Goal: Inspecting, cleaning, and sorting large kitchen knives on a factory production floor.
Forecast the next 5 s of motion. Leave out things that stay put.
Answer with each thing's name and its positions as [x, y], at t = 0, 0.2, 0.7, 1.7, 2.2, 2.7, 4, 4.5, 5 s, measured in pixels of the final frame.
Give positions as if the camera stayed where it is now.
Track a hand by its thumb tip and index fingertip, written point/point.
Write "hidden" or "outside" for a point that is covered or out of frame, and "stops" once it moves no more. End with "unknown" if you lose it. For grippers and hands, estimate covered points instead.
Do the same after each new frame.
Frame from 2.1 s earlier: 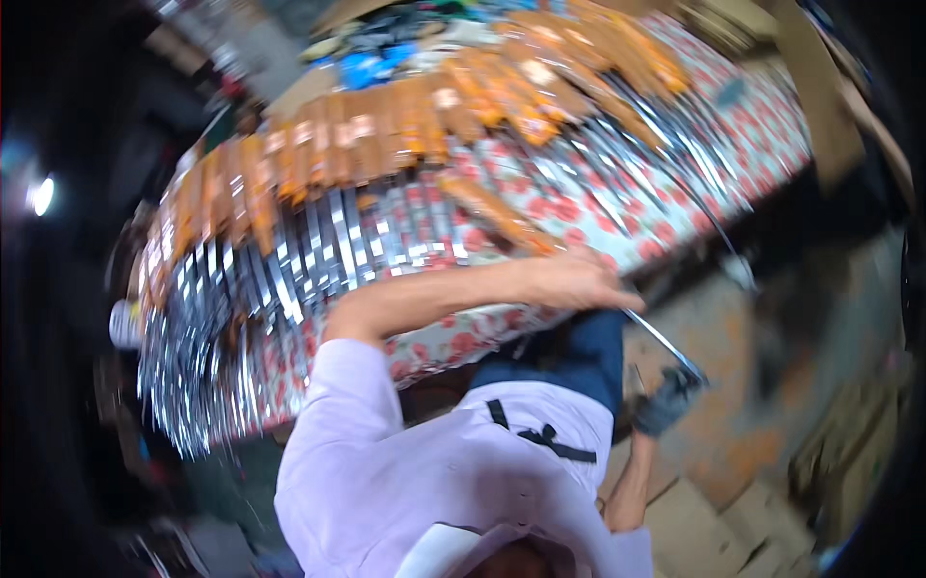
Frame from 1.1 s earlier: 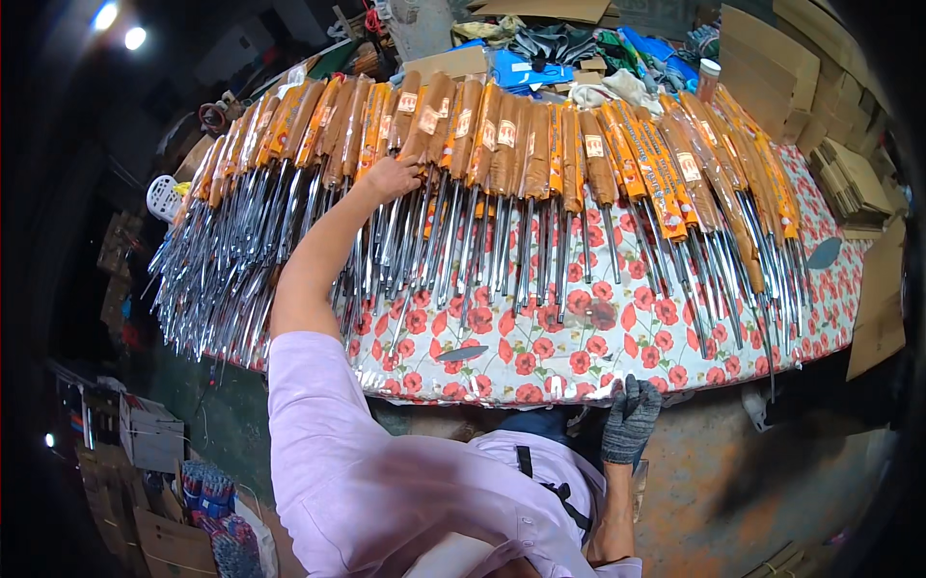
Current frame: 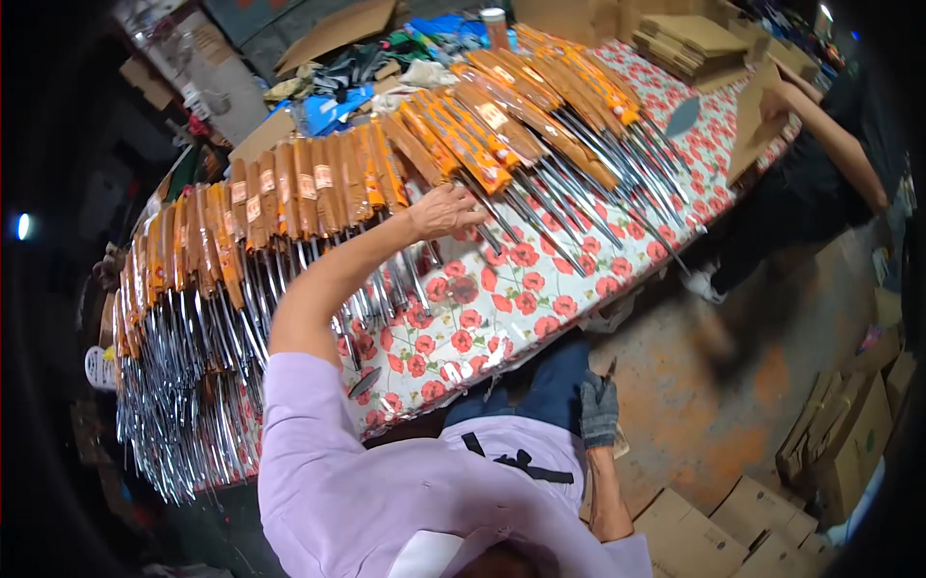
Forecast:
long knife in orange-brown sleeve: [440, 184] [479, 227] [477, 339] [511, 357] [513, 359] [519, 365] [518, 368] [512, 369] [427, 312]
small dark pliers: [606, 381] [610, 358] [659, 363] [651, 405] [641, 405] [639, 405] [637, 405] [636, 405] [657, 373]
left hand: [464, 225]/[481, 216] [515, 283]/[551, 271] [551, 360]/[571, 342] [583, 373]/[589, 365] [578, 379]/[583, 370] [576, 385]/[581, 375] [576, 387]/[585, 379] [580, 391]/[593, 377] [511, 388]/[516, 379]
right hand: [583, 386]/[589, 379] [581, 362]/[587, 347] [618, 356]/[617, 342] [631, 402]/[646, 388] [623, 402]/[646, 384] [621, 404]/[644, 383] [619, 402]/[636, 384] [618, 399]/[633, 390] [626, 376]/[634, 364]

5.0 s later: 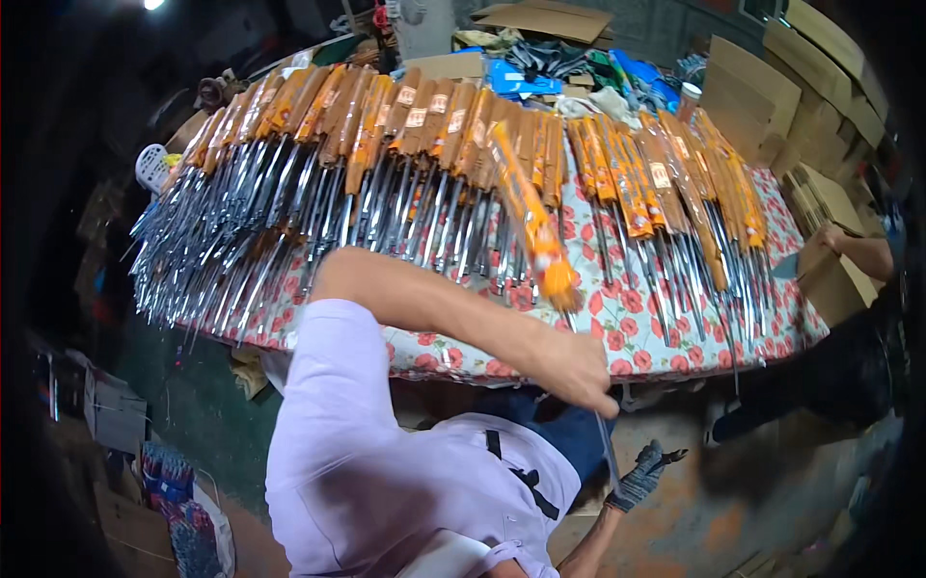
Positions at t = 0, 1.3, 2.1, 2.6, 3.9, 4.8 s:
long knife in orange-brown sleeve: [561, 298] [440, 141] [440, 141] [440, 141] [440, 141] hidden
long knife in orange-brown sleeve: [590, 194] [590, 194] [590, 194] [590, 194] [588, 198] [617, 345]
small dark pliers: [667, 460] hidden [625, 419] hidden [623, 459] [649, 452]
left hand: [582, 400]/[590, 395] [352, 201]/[343, 188] [349, 150]/[349, 145] [351, 172]/[343, 160] [598, 255]/[618, 260] [660, 422]/[674, 419]
right hand: [643, 448]/[652, 442] [621, 424]/[622, 423] [611, 422]/[612, 428] [612, 413]/[614, 416] [610, 452]/[614, 453] [636, 443]/[655, 441]

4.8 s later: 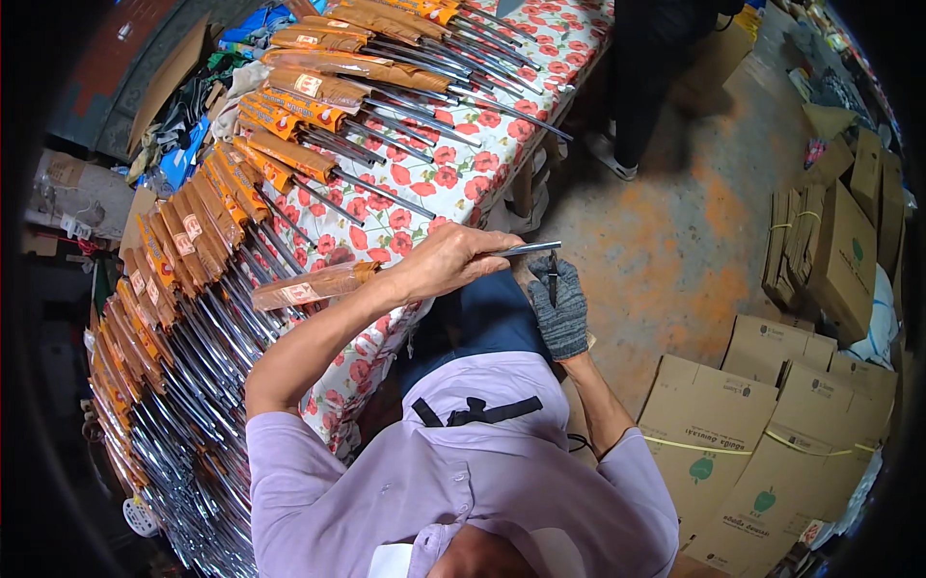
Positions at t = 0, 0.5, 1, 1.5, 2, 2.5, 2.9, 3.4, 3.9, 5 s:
long knife in orange-brown sleeve: [376, 272] [381, 290] [377, 294] [377, 297] [378, 298] [377, 298] [365, 315] [175, 286] [180, 281] hidden
long knife in orange-brown sleeve: [285, 179] [285, 179] [285, 179] [285, 179] [285, 179] [285, 179] [285, 179] [285, 179] [285, 179] [357, 212]
small dark pliers: [551, 276] [552, 288] [546, 290] [544, 292] [543, 291] [541, 292] [562, 286] [527, 261] [528, 267] [547, 278]
left hand: [506, 266]/[520, 244] [507, 287]/[518, 268] [501, 288]/[515, 268] [501, 291]/[512, 272] [502, 292]/[512, 272] [503, 294]/[515, 274] [481, 320]/[498, 297] [228, 320]/[232, 314] [187, 329]/[187, 315] [446, 241]/[483, 219]
right hand: [529, 284]/[544, 262] [530, 294]/[543, 268] [524, 298]/[540, 265] [521, 298]/[540, 264] [519, 294]/[535, 263] [518, 294]/[528, 276] [532, 294]/[544, 273] [511, 276]/[514, 270] [511, 281]/[515, 272] [528, 286]/[536, 266]

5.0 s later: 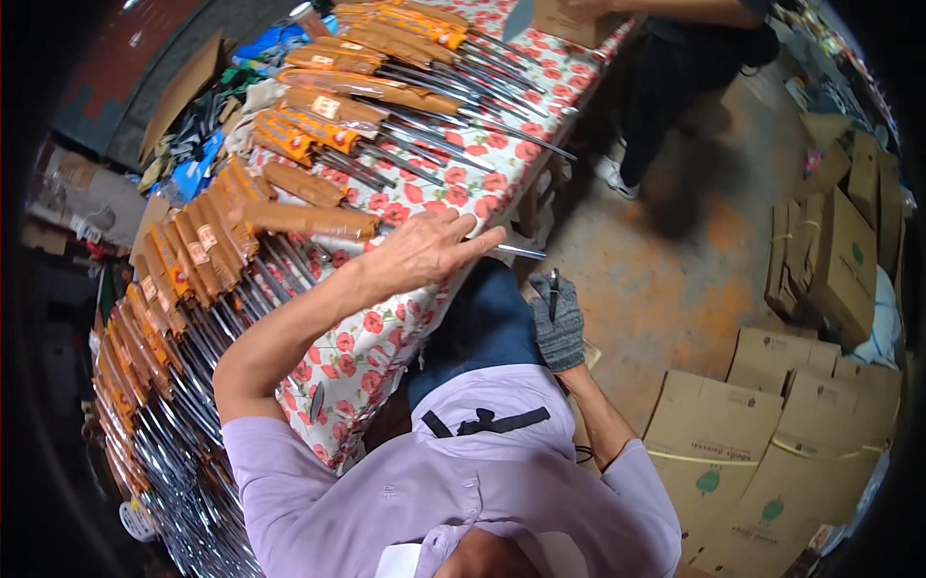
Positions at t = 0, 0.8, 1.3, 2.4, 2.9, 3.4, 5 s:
long knife in orange-brown sleeve: [373, 227] [404, 303] [407, 311] [404, 314] [404, 315] [366, 314] [136, 327]
small dark pliers: [553, 292] [552, 304] [554, 309] [550, 312] [549, 314] [577, 292] [468, 276]
left hand: [458, 255]/[493, 235] [497, 301]/[516, 279] [509, 307]/[515, 293] [507, 313]/[515, 298] [504, 316]/[516, 297] [419, 306]/[434, 269] [175, 332]/[164, 318]
right hand: [535, 300]/[543, 281] [534, 308]/[545, 285] [531, 315]/[547, 281] [528, 317]/[541, 288] [527, 316]/[538, 301] [556, 295]/[558, 292] [464, 285]/[462, 260]

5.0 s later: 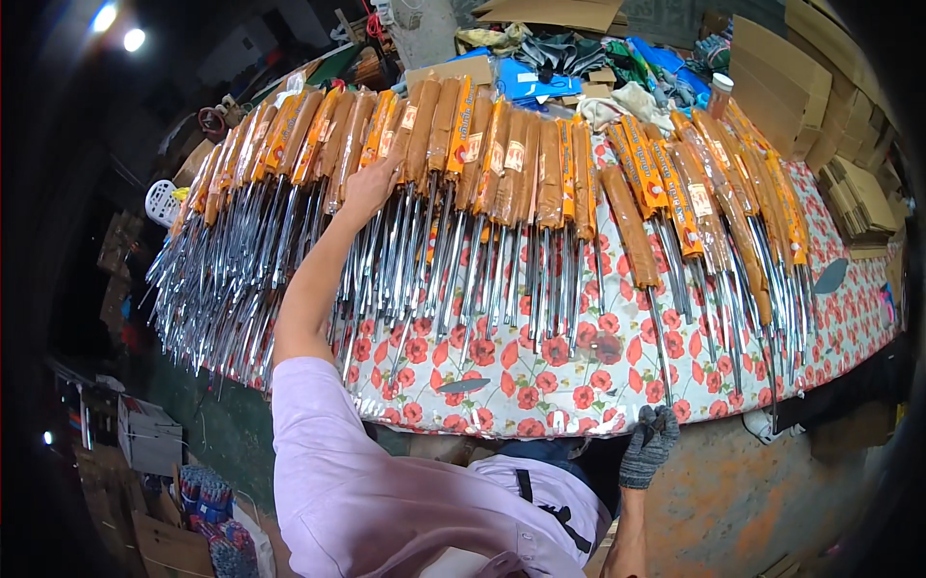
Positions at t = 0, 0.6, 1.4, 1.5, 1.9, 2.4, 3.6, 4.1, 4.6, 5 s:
long knife in orange-brown sleeve: [647, 283] [647, 283] [647, 283] [647, 283] [647, 283] [666, 294] [676, 407] [673, 408] [671, 411] [667, 414]
small dark pliers: [651, 425] [647, 427] [648, 423] [644, 422] [644, 427] [654, 483] [683, 508] [681, 507] stops
left hand: [397, 177]/[401, 156] [404, 191]/[394, 155] [409, 168]/[398, 158] [407, 169]/[395, 156] [508, 214]/[523, 191] [659, 348]/[695, 360] [687, 467]/[702, 467] stops
right hand: [641, 427]/[661, 412] [635, 426]/[658, 411] [632, 421]/[655, 405] [632, 423]/[650, 409] [631, 423]/[645, 410] [640, 478]/[662, 467] [675, 496]/[699, 493] [676, 494]/[699, 492] [669, 494]/[696, 491] [665, 493]/[696, 491]

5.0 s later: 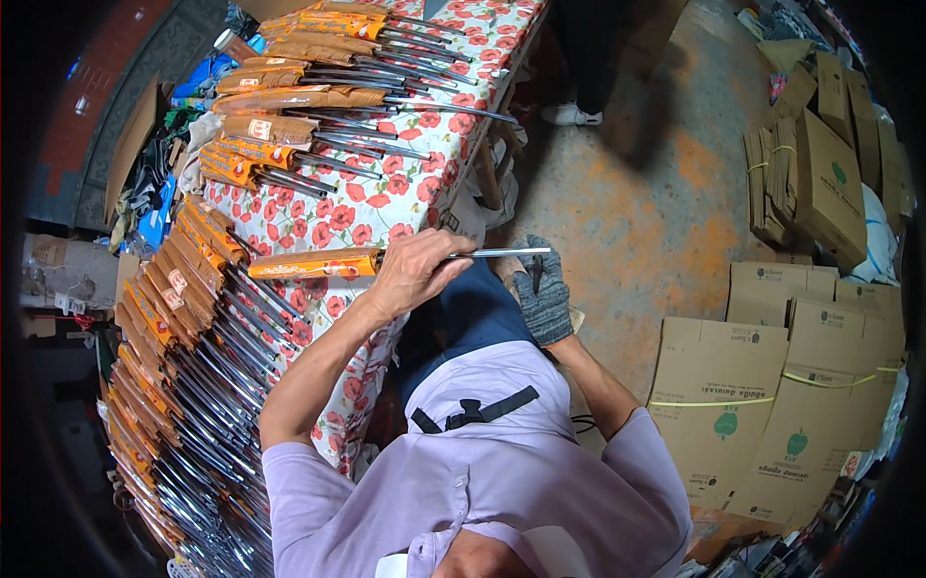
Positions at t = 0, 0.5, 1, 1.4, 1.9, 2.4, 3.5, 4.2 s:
long knife in orange-brown sleeve: [382, 260] [383, 264] [386, 263] [386, 263] [386, 264] [372, 257] [213, 290] hidden
small dark pliers: [537, 270] [538, 274] [538, 274] [538, 273] [538, 275] [565, 262] [508, 265] [345, 249]
left hand: [463, 260]/[468, 247] [468, 268]/[474, 253] [467, 269]/[475, 253] [470, 267]/[479, 251] [468, 267]/[477, 251] [477, 284]/[461, 267] [225, 302]/[225, 289] [215, 210]/[210, 211]
right hand: [511, 276]/[534, 238] [513, 278]/[536, 241] [517, 279]/[538, 243] [515, 273]/[533, 245] [522, 272]/[528, 259] [537, 270]/[544, 249] [493, 277]/[498, 264] [348, 255]/[329, 237]

